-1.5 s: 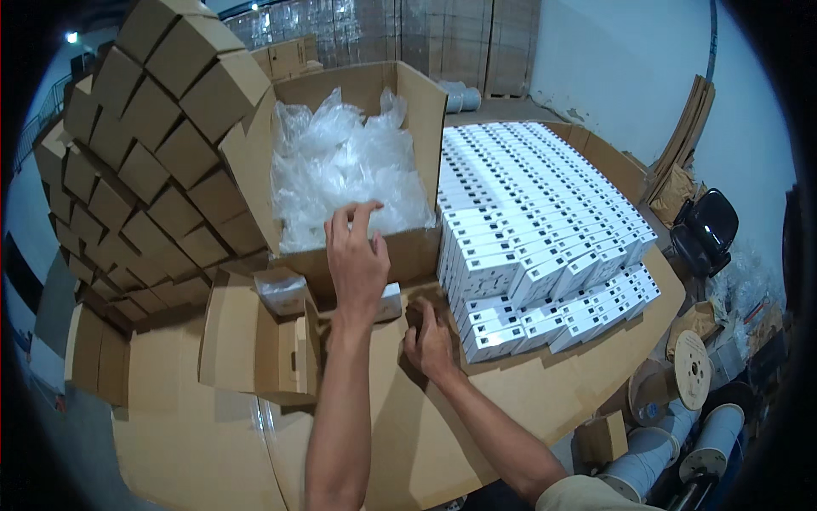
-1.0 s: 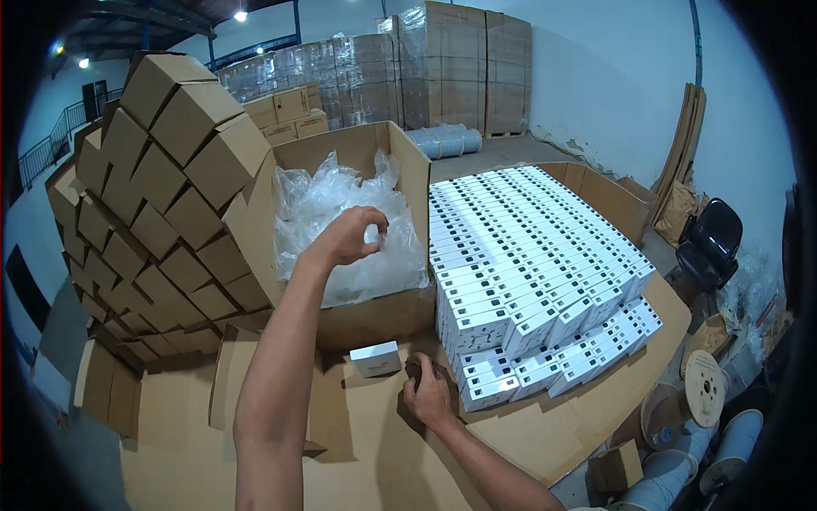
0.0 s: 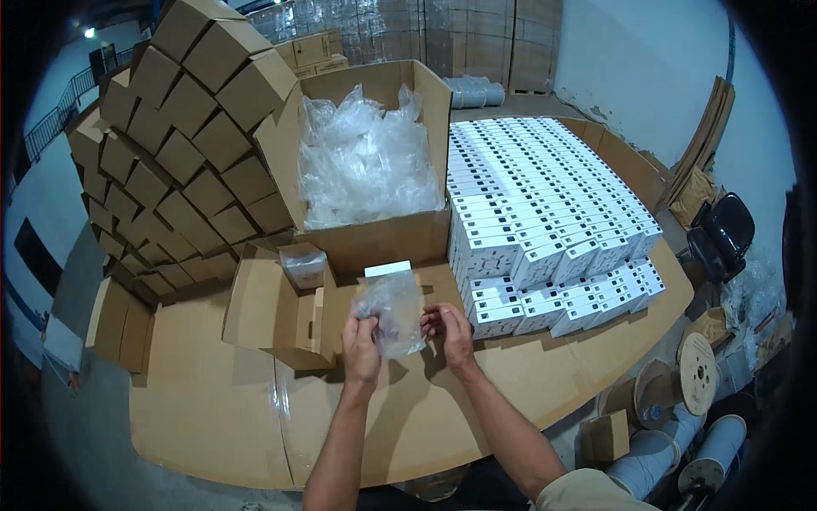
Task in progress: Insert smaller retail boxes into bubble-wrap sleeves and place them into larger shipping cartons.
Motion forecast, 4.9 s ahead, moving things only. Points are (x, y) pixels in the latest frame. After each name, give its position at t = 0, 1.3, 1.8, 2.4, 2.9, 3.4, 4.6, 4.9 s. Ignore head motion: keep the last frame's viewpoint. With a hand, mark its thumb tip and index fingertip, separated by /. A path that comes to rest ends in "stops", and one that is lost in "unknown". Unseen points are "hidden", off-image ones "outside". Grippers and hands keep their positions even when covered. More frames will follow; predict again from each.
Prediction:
clear bubble-wrap sleeve: (392, 314) (404, 343) (407, 355) (410, 360) (412, 360) (407, 342) (399, 340) (399, 343)
left hand: (372, 317)/(376, 302) (372, 321)/(375, 320) (384, 328)/(378, 321) (392, 343)/(383, 341) (393, 332)/(393, 343) (397, 331)/(399, 342) (401, 334)/(381, 325) (409, 347)/(380, 328)
right hand: (438, 313)/(430, 308) (434, 301)/(424, 310) (420, 312)/(415, 316) (417, 318)/(414, 321) (418, 316)/(416, 321) (426, 308)/(430, 308) (407, 330)/(409, 307) (398, 342)/(399, 313)

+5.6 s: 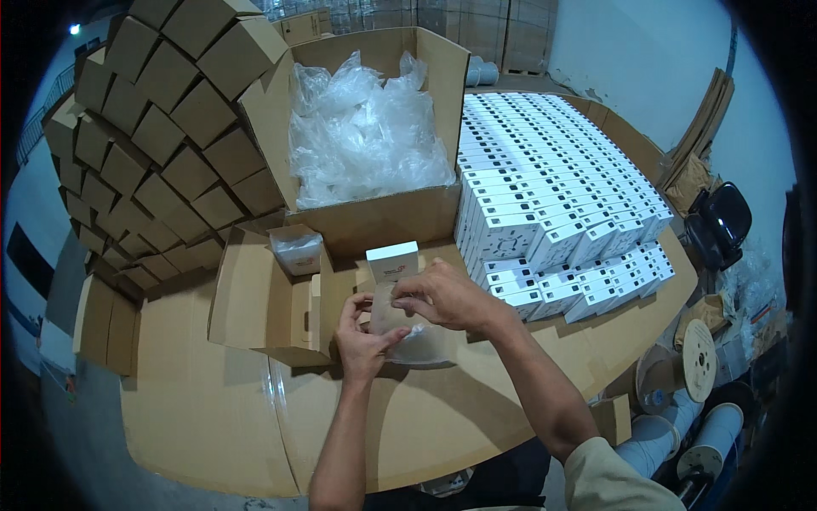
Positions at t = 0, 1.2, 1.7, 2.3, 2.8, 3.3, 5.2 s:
small white retail box: (393, 263) (398, 257) (399, 242) (402, 274) (399, 298) (391, 294) (398, 308)
clear bubble-wrap sleeve: (408, 327) (396, 314) (393, 317) (395, 322) (401, 324) (396, 312) (393, 308)
left hand: (410, 322)/(380, 296) (410, 329)/(393, 316) (408, 331)/(390, 314) (410, 333)/(391, 315) (392, 308)/(388, 307) (379, 297)/(380, 302) (380, 299)/(378, 299)
right hand: (402, 309)/(401, 302) (417, 267)/(420, 242) (425, 254)/(434, 243) (428, 263)/(435, 252) (418, 274)/(420, 265) (421, 285)/(418, 281) (414, 295)/(410, 294)

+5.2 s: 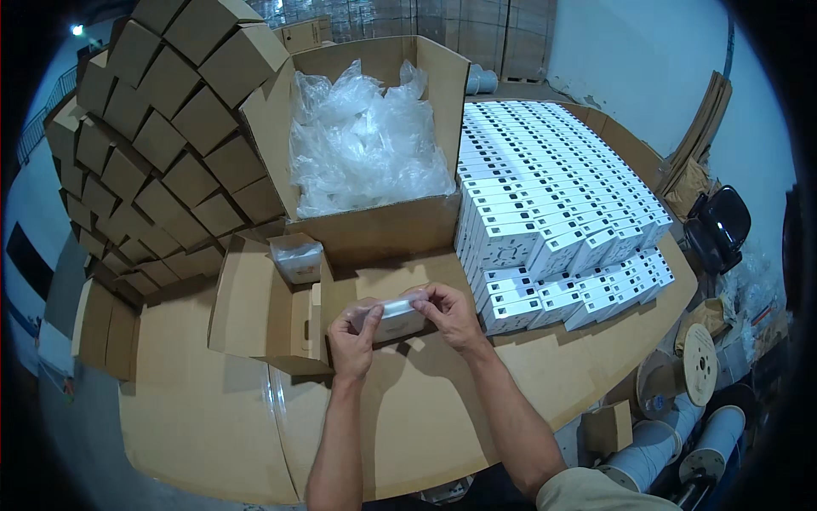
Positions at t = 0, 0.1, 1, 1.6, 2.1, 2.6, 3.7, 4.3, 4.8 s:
small white retail box: (397, 317) (396, 319) (399, 319) (403, 315) (388, 321) (347, 250) (298, 271) stops
clear bubble-wrap sleeve: (392, 317) (388, 317) (389, 315) (400, 316) (387, 322) (338, 250) (294, 266) (299, 261) (299, 261)
left hand: (378, 309)/(377, 308) (373, 304)/(371, 309) (376, 306)/(345, 294) (400, 319)/(391, 298) (400, 322)/(388, 308) (416, 387)/(383, 352) (416, 402)/(384, 368) (412, 362)/(387, 325) (399, 326)/(377, 295)
right hand: (413, 304)/(409, 303) (414, 297)/(416, 303) (413, 312)/(402, 299) (416, 311)/(409, 299) (413, 322)/(400, 304) (374, 254)/(371, 236) (317, 263)/(315, 259) (389, 283)/(383, 249) (568, 269)/(566, 240)

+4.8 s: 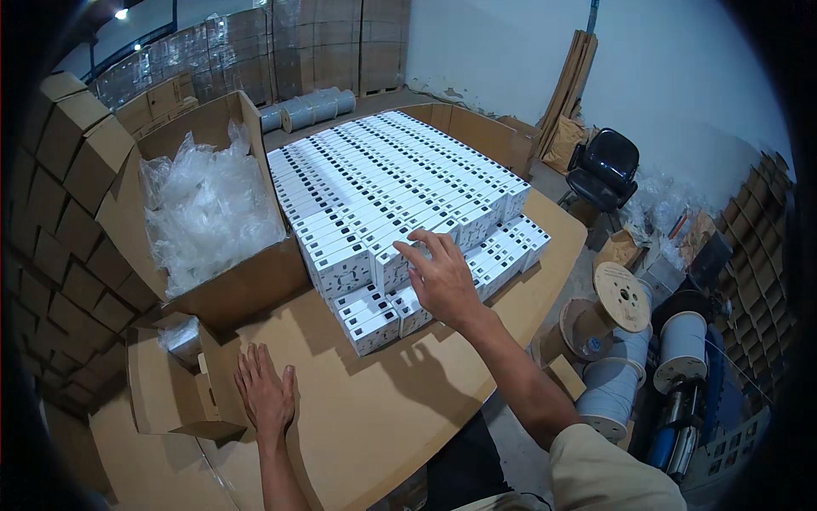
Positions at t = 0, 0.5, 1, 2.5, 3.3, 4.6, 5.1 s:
small white retail box: (397, 266) (394, 271) (390, 271) (263, 322) (259, 331) stops
clear bubble-wrap sleeve: hidden hidden hidden hidden hidden (164, 132) (221, 248)
left hand: (288, 370)/(261, 348) (288, 371)/(261, 347) (288, 370)/(261, 349) (257, 341)/(234, 320) (250, 353)/(227, 331) (149, 134)/(150, 123) (198, 264)/(187, 236)
right hand: (416, 272)/(402, 248) (409, 268)/(395, 256) (400, 269)/(387, 257) (290, 323)/(289, 310) (312, 334)/(304, 306) (306, 335)/(303, 315) (315, 338)/(308, 318)

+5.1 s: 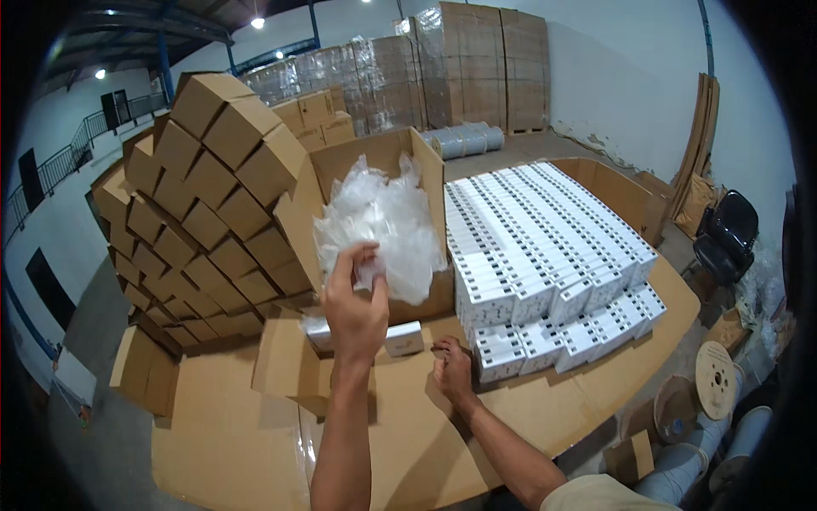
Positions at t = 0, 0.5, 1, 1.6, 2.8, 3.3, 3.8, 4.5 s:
clear bubble-wrap sleeve: (401, 268) (429, 400) (422, 393) (421, 397) (415, 408) (413, 379) (416, 388) (411, 390)
left hand: (376, 275)/(372, 251) (415, 396)/(408, 380) (402, 381)/(408, 383) (397, 372)/(393, 368) (401, 385)/(391, 371) (402, 378)/(405, 377) (399, 377)/(396, 383) (385, 373)/(390, 377)
right hand: (443, 358)/(443, 339) (450, 371)/(438, 367) (438, 368)/(435, 366) (433, 371)/(430, 371) (428, 380)/(435, 360) (436, 368)/(440, 366) (442, 360)/(437, 357) (435, 366)/(432, 374)

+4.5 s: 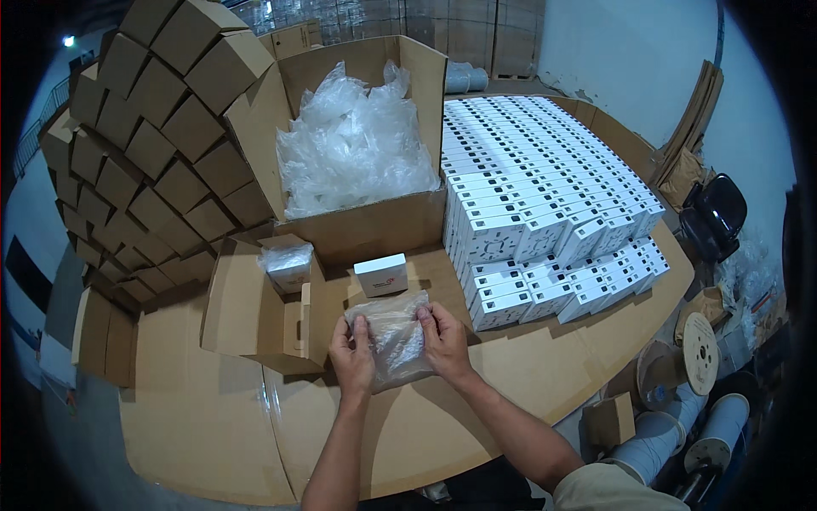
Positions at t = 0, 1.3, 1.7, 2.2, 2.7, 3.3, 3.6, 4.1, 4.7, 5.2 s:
small white retail box: (382, 276) (382, 276) (382, 276) (382, 276) (382, 276) (382, 276) (382, 276) (385, 273) (391, 262) (392, 252)
clear bubble-wrap sleeve: (392, 339) (396, 338) (383, 338) (389, 345) (391, 334) (397, 343) (392, 323) stops
left hand: (361, 318)/(366, 323) (390, 333)/(379, 319) (396, 335)/(384, 322) (394, 333)/(378, 327) (409, 348)/(378, 323) (411, 353)/(383, 325) (402, 345)/(381, 324) (398, 344)/(374, 323) (399, 345)/(377, 326) (400, 352)/(379, 327)
right hand: (421, 309)/(417, 319) (423, 307)/(414, 310) (405, 320)/(400, 295) (406, 324)/(405, 319) (388, 311)/(394, 308) (375, 316)/(384, 313) (414, 244)/(402, 238) (412, 281)/(403, 258) (414, 276)/(423, 258) (418, 273)/(432, 259)

